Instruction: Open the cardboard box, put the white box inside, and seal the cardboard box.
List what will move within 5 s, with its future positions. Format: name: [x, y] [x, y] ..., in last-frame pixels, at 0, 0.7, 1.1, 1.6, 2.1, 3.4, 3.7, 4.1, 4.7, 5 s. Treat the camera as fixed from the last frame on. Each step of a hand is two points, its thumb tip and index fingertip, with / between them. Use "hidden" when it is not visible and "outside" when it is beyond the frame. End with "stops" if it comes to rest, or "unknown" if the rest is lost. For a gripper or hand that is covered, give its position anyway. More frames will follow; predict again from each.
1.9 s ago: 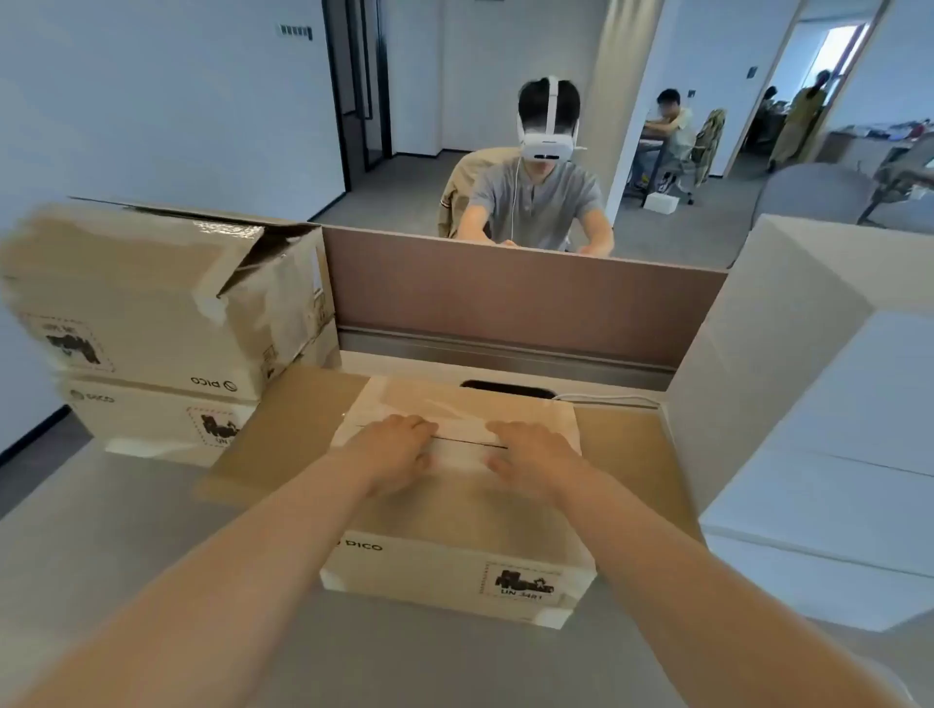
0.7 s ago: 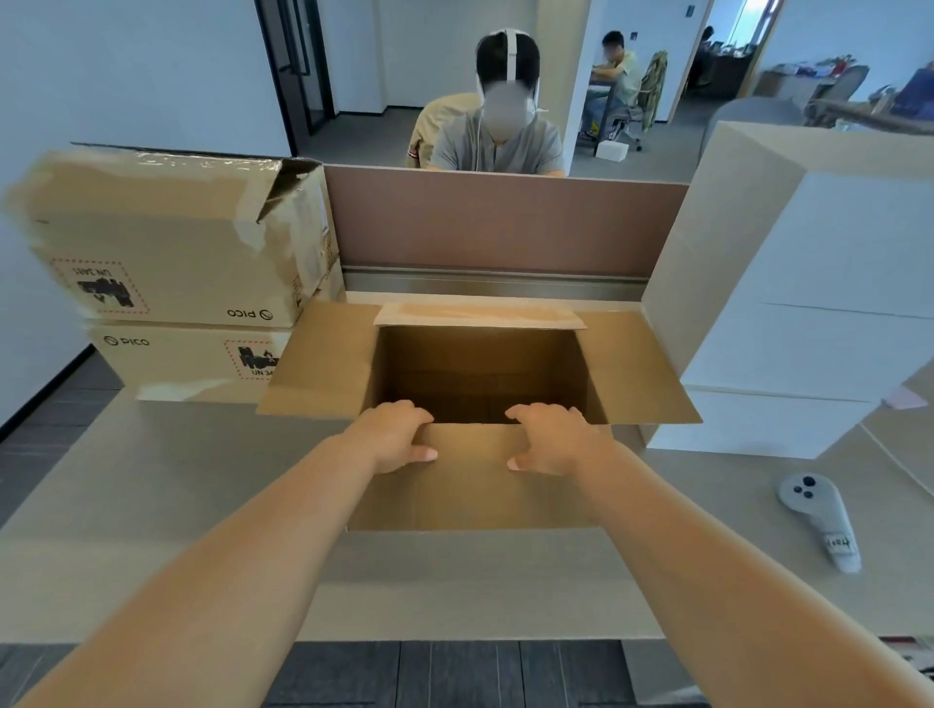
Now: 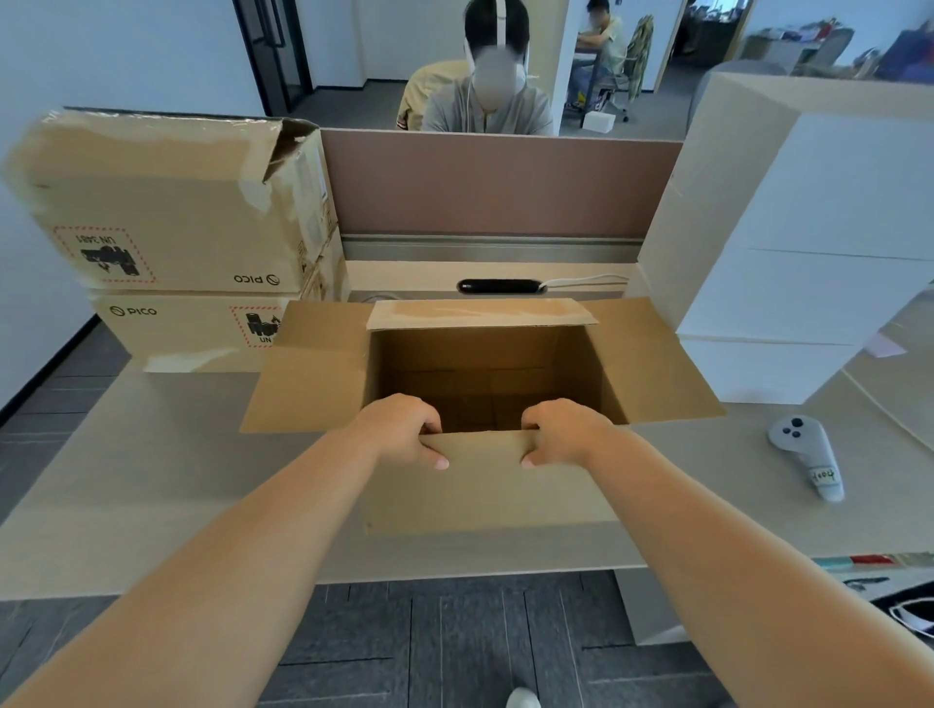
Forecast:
brown PICO cardboard box: [485, 423] [486, 420] [483, 410] [483, 414] [490, 382] [493, 424] stops
white box: [810, 168] [810, 168] [810, 168] [810, 168] [810, 168] [868, 160] [871, 164] [836, 133] [551, 236] [510, 299]
left hand: [451, 459]/[440, 439] [430, 327]/[421, 274] [426, 321]/[420, 274] [423, 306]/[423, 289] [479, 270]/[481, 233] [833, 93]/[768, 102] [829, 88]/[776, 112] [777, 56]/[719, 88] [461, 153]/[415, 157] [421, 246]/[385, 244]
right hand: [519, 462]/[522, 435] [516, 317]/[516, 267] [512, 315]/[506, 271] [522, 308]/[506, 297] [551, 274]/[537, 248] outside outside outside [674, 170]/[683, 170] [619, 260]/[628, 254]

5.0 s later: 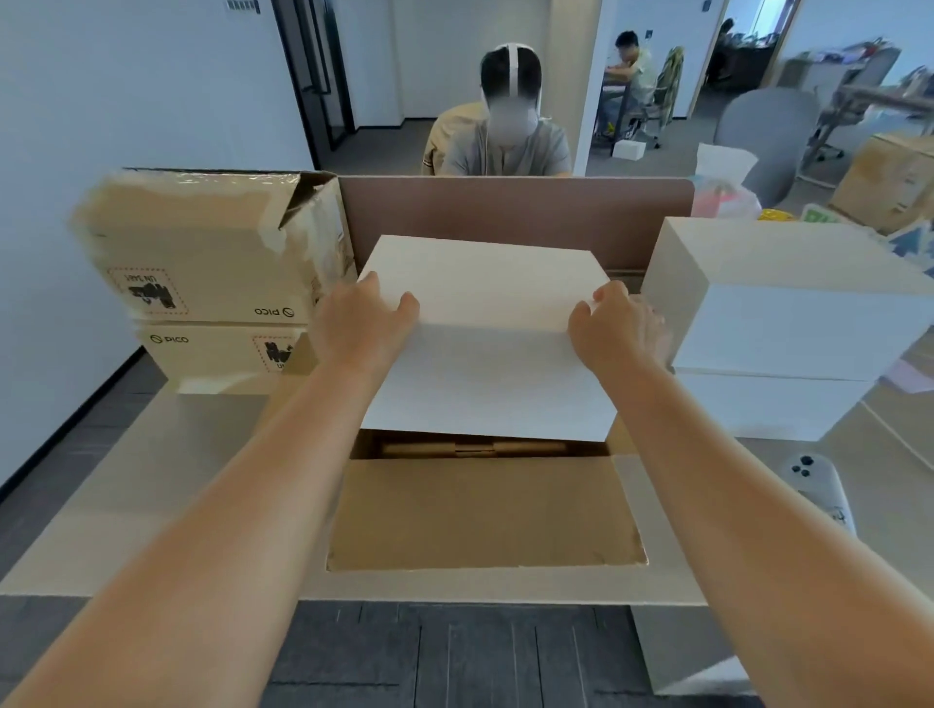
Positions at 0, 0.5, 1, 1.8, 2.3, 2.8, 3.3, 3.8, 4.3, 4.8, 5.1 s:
brown PICO cardboard box: [482, 460] [482, 460] [482, 460] [472, 443] [473, 448] [475, 444] [479, 424] [480, 416] [483, 399] [478, 390] [474, 383]
white box: [489, 336] [479, 372] [474, 398] [478, 350] stops
left hand: [401, 289]/[372, 286] [403, 367]/[376, 362] [423, 427]/[383, 399] [371, 436]/[359, 427] [361, 451]/[340, 453] [365, 455]/[376, 454] [308, 393]/[367, 419] [361, 420]/[354, 414] [386, 372]/[360, 369] [399, 289]/[387, 298] [366, 285]/[395, 299]
right hand: [589, 300]/[604, 293] [565, 366]/[576, 360] [548, 410]/[563, 401] [561, 429]/[589, 421] [566, 457]/[608, 449] [594, 417]/[579, 456] [612, 430]/[596, 426] [572, 403]/[582, 404] [520, 357]/[524, 333] [478, 352]/[488, 323] [482, 342]/[491, 303]

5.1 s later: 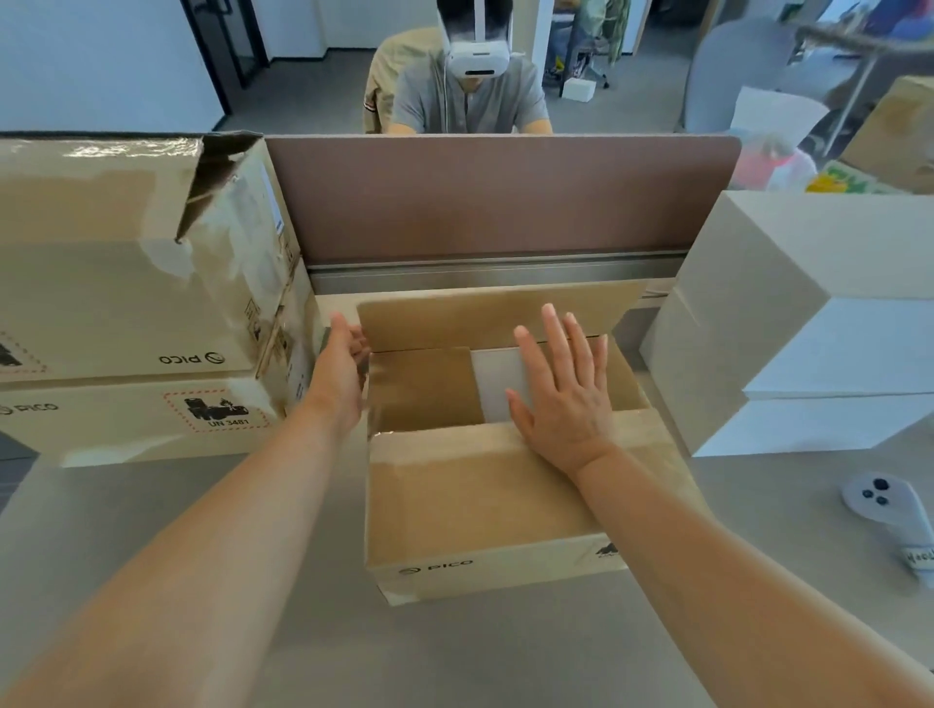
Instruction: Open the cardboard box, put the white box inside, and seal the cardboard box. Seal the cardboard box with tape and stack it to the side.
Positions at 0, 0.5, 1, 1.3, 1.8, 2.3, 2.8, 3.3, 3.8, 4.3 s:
brown PICO cardboard box: [511, 453] [513, 455] [526, 425] stops
clear tape roll: [357, 356] [357, 356] [357, 356] [357, 356] [362, 352] [395, 283] [519, 305] [575, 321] [603, 312] [628, 323]
small round white cutter: hidden hidden hidden hidden hidden [436, 274] [567, 307] [627, 295] [674, 297] [690, 306]
left hand: [332, 312]/[378, 327] [392, 389]/[389, 367] [387, 354]/[380, 348] [376, 387]/[376, 390] [371, 381]/[372, 369] [406, 320]/[381, 308] [515, 354]/[502, 334] [586, 339]/[552, 284] [588, 331]/[573, 281] [616, 317]/[590, 280]
right hand: [513, 388]/[521, 330] [494, 384]/[510, 372] [477, 351]/[497, 314] [473, 330]/[494, 295] [478, 325]/[498, 294] [478, 344]/[502, 313] [579, 280]/[569, 311] [609, 296]/[627, 279] [661, 289]/[675, 278] [675, 302]/[671, 300]

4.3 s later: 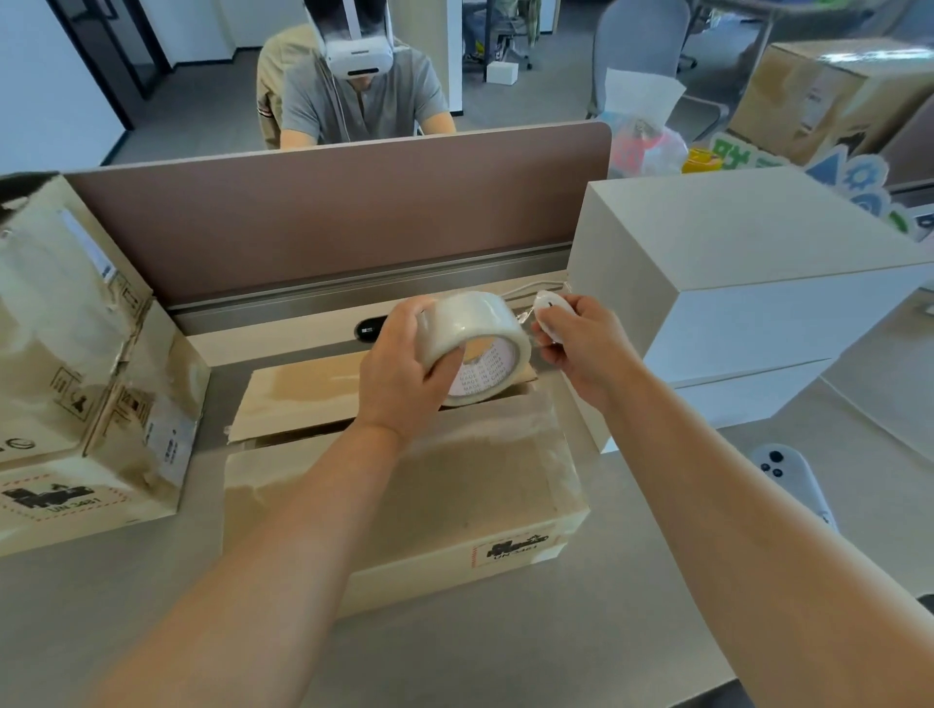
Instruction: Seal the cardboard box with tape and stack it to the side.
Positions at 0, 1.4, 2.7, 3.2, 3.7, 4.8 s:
clear tape roll: [474, 347] [463, 390] [453, 385] [446, 386] [455, 383] [350, 404]
small round white cutter: [552, 314] [582, 383] [557, 398] [558, 398] [508, 360] [456, 367]
left hand: [460, 343]/[438, 301] [436, 389]/[492, 338] [438, 388]/[419, 360] [432, 405]/[414, 366] [451, 405]/[421, 356] [342, 428]/[319, 384]
right hand: [535, 312]/[533, 309] [564, 384]/[577, 376] [526, 395]/[527, 419] [541, 404]/[542, 405] [487, 393]/[485, 395] [450, 411]/[453, 388]

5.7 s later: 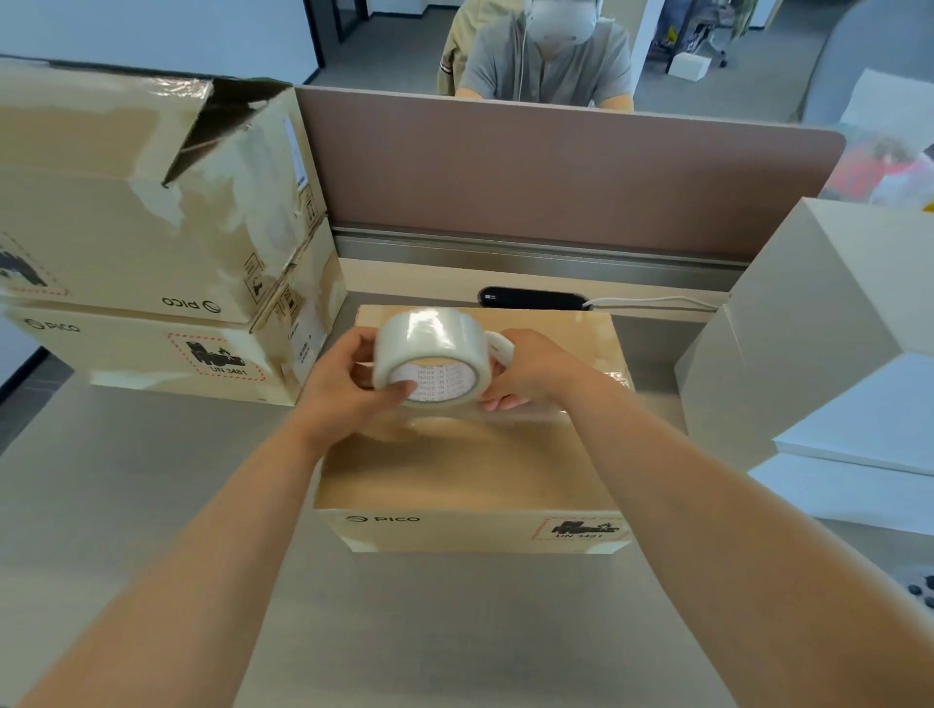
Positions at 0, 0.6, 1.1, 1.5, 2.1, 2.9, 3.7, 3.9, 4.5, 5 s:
brown PICO cardboard box: [485, 431] [480, 430] [485, 432] [479, 437] [465, 429] [477, 424] [506, 437] [504, 438] [520, 441] [520, 441]
clear tape roll: [432, 361] [357, 355] [373, 356] [332, 350] [288, 349] [287, 401] [292, 436] [294, 434] [274, 461] [252, 458]
small round white cutter: [499, 347] [484, 347] [446, 345] [440, 342] [405, 341] [334, 336] [379, 345] [394, 353] [353, 401] [298, 433]
left hand: [419, 391]/[399, 343] [345, 367]/[335, 341] [356, 382]/[353, 338] [307, 365]/[320, 331] [304, 291]/[278, 333] [278, 359]/[288, 371] [305, 402]/[315, 410] [285, 412]/[331, 415] [299, 434]/[332, 421] [292, 433]/[296, 436]
right hand: [482, 398]/[485, 370] [469, 394]/[478, 366] [427, 396]/[423, 386] [438, 375]/[431, 368] [398, 380]/[391, 378] [329, 357]/[329, 352] [374, 341]/[358, 353] [388, 346]/[390, 343] [347, 400]/[356, 382] [288, 425]/[309, 440]

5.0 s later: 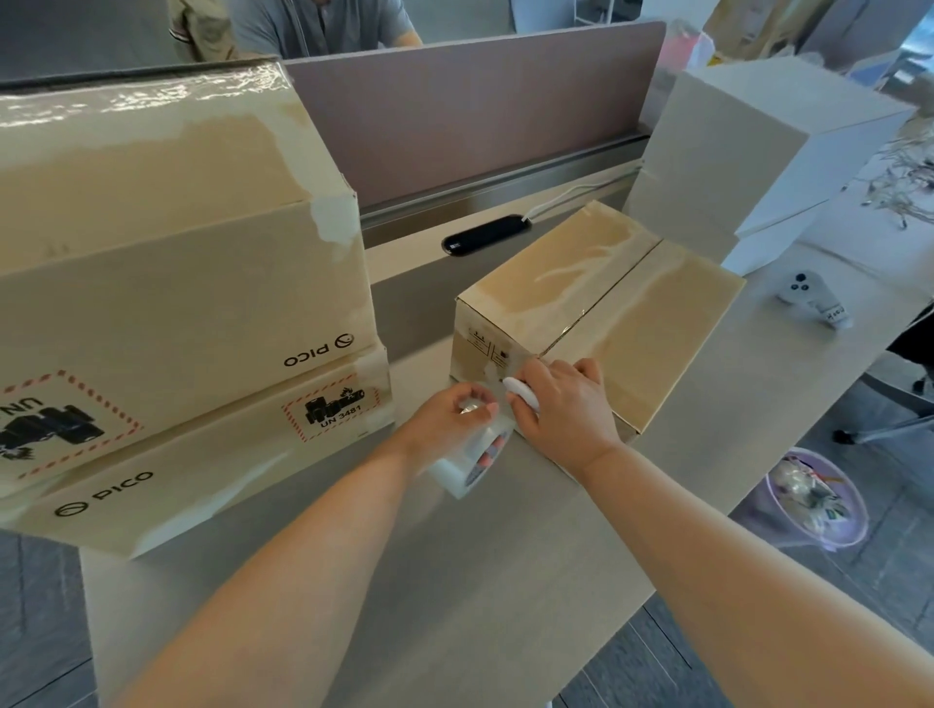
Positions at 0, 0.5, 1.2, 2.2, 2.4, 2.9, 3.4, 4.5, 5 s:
brown PICO cardboard box: [591, 328] [591, 328] [591, 328] [591, 328] [591, 328] [591, 328] [591, 328] [577, 330] [547, 409]
clear tape roll: [471, 451] [468, 451] [439, 450] [474, 358] [459, 348] [435, 352] [404, 351] [512, 333] hidden
small round white cutter: [521, 393] [509, 390] [499, 343] [489, 307] [470, 296] [429, 314] [426, 315] hidden hidden
left hand: [498, 404]/[496, 407] [501, 399]/[496, 409] [450, 401]/[448, 407] [468, 317]/[444, 286] [458, 337]/[451, 314] [436, 322]/[431, 324] [443, 350]/[437, 333] [568, 300]/[495, 307] [530, 411]/[451, 428]
right hand: [516, 388]/[527, 395] [502, 385]/[511, 384] [495, 340]/[479, 333] [518, 269]/[499, 251] [535, 285]/[512, 264] [521, 275]/[498, 251] [532, 267]/[513, 242] [641, 254]/[657, 216] [606, 321]/[609, 273]

